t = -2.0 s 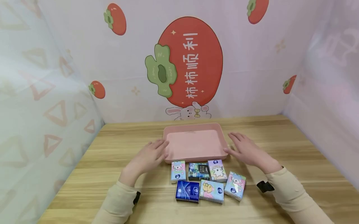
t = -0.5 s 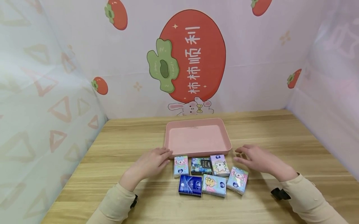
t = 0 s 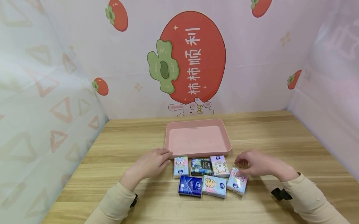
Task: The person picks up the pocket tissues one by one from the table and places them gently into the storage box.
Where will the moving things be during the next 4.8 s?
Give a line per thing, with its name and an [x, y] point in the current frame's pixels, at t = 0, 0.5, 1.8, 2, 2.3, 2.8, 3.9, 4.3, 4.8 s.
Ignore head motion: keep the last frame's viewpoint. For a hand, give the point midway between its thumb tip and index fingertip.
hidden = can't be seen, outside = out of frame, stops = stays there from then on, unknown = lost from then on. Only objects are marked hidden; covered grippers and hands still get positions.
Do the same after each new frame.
blue and pink cartoon tissue pack: [237, 181] [237, 181] [238, 181] [238, 181] [241, 176] [244, 172] [238, 157] [233, 150] [224, 143]
right hand: [234, 171] [233, 175] [234, 175] [235, 175] [237, 171] [241, 166] [239, 151] [234, 145] [225, 138]

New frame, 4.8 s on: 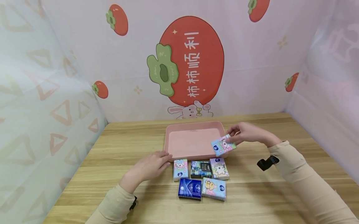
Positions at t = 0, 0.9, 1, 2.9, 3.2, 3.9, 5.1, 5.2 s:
blue and pink cartoon tissue pack: [223, 145] [214, 141] [213, 140] [194, 134] [193, 134] [188, 133] [179, 134] [178, 133]
right hand: [224, 140] [215, 135] [214, 135] [196, 130] [194, 130] [189, 130] [180, 131] [179, 131]

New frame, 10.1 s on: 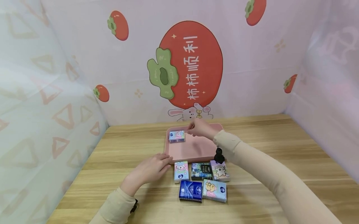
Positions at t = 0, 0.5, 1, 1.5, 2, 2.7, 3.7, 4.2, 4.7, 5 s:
right hand: [184, 133] [190, 137] [197, 145] [205, 152] [213, 156] [222, 163] [220, 172] [219, 173] [220, 173] [223, 172]

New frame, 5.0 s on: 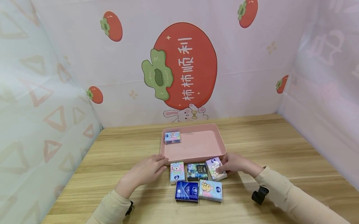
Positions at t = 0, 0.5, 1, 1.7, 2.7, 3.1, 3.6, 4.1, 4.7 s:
purple cartoon tissue pack: [217, 169] [220, 169] [222, 169] [224, 168] [222, 161] [220, 157] [216, 151] [211, 147] [205, 141]
right hand: [218, 172] [221, 171] [222, 172] [226, 168] [223, 160] [220, 156] [216, 150] [211, 145] [206, 139]

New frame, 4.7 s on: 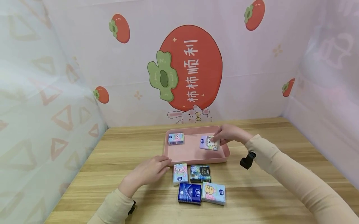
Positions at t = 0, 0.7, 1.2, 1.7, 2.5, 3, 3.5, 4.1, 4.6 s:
purple cartoon tissue pack: [209, 142] [206, 139] [203, 137] [201, 135] [198, 135] [196, 136] [193, 137] stops
right hand: [210, 141] [206, 137] [204, 136] [202, 134] [198, 133] [196, 132] stops

